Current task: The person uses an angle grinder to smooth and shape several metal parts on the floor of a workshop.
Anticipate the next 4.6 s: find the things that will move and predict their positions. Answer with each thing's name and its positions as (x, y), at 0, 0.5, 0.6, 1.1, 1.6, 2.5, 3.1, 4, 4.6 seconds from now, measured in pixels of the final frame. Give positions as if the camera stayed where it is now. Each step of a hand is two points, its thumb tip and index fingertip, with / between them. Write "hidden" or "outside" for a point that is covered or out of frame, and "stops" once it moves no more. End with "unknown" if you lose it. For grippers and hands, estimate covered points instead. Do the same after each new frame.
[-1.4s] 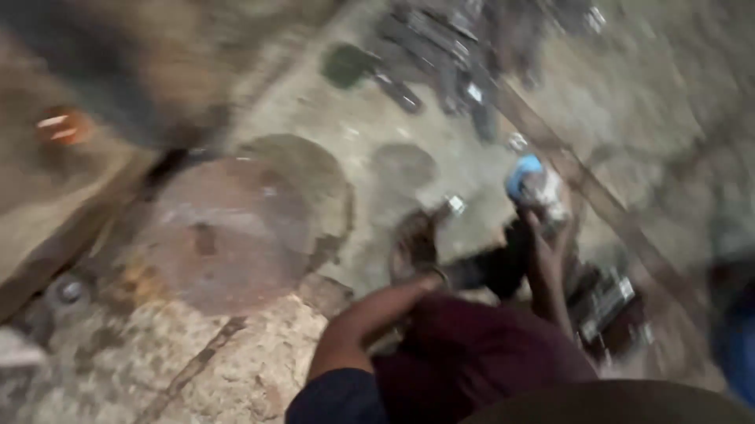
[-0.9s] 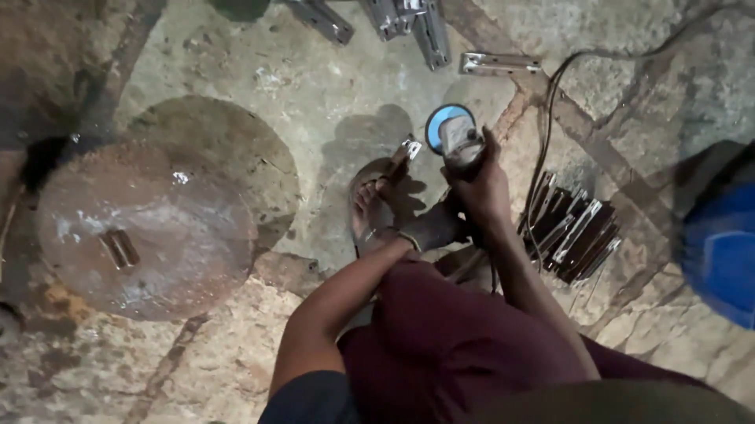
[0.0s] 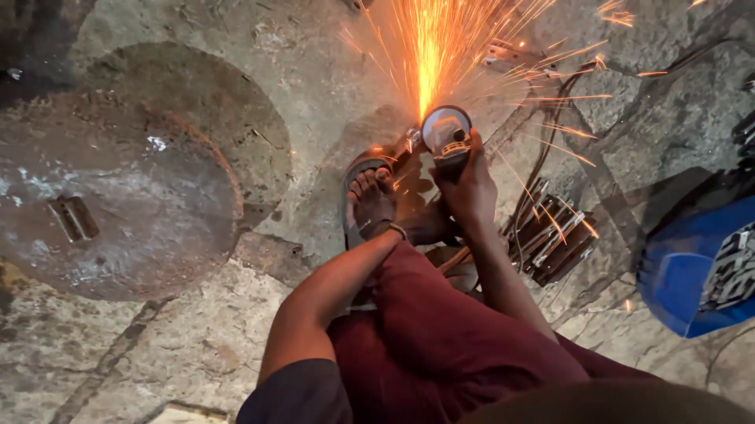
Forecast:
angle grinder with blue disc: (452, 150) (464, 156) (456, 151) (441, 152) (428, 148) (429, 148) (447, 153) (449, 168) (448, 159)
left hand: (460, 243)/(462, 211) (456, 246)/(465, 223) (457, 247)/(466, 225) (454, 240)/(466, 218) (473, 218)/(471, 201) (476, 213)/(472, 198) (473, 228)/(468, 196) (456, 249)/(466, 228) (466, 241)/(470, 231)
right hand: (431, 173)/(477, 128) (446, 177)/(497, 136) (441, 176)/(491, 131) (425, 180)/(466, 131) (416, 175)/(436, 124) (423, 171)/(432, 127) (427, 178)/(461, 133) (429, 192)/(479, 144) (433, 187)/(467, 132)

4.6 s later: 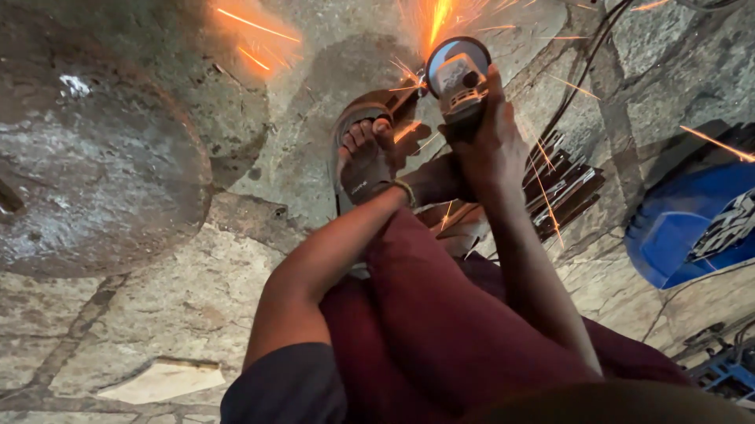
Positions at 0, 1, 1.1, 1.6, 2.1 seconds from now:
left hand: (472, 193)/(477, 182) (478, 177)/(481, 158) (479, 175)/(480, 158) (481, 187)/(482, 158) (478, 192)/(480, 163)
right hand: (445, 136)/(496, 68) (440, 131)/(480, 68) (438, 127)/(481, 66) (438, 126)/(485, 67) (451, 134)/(522, 83)

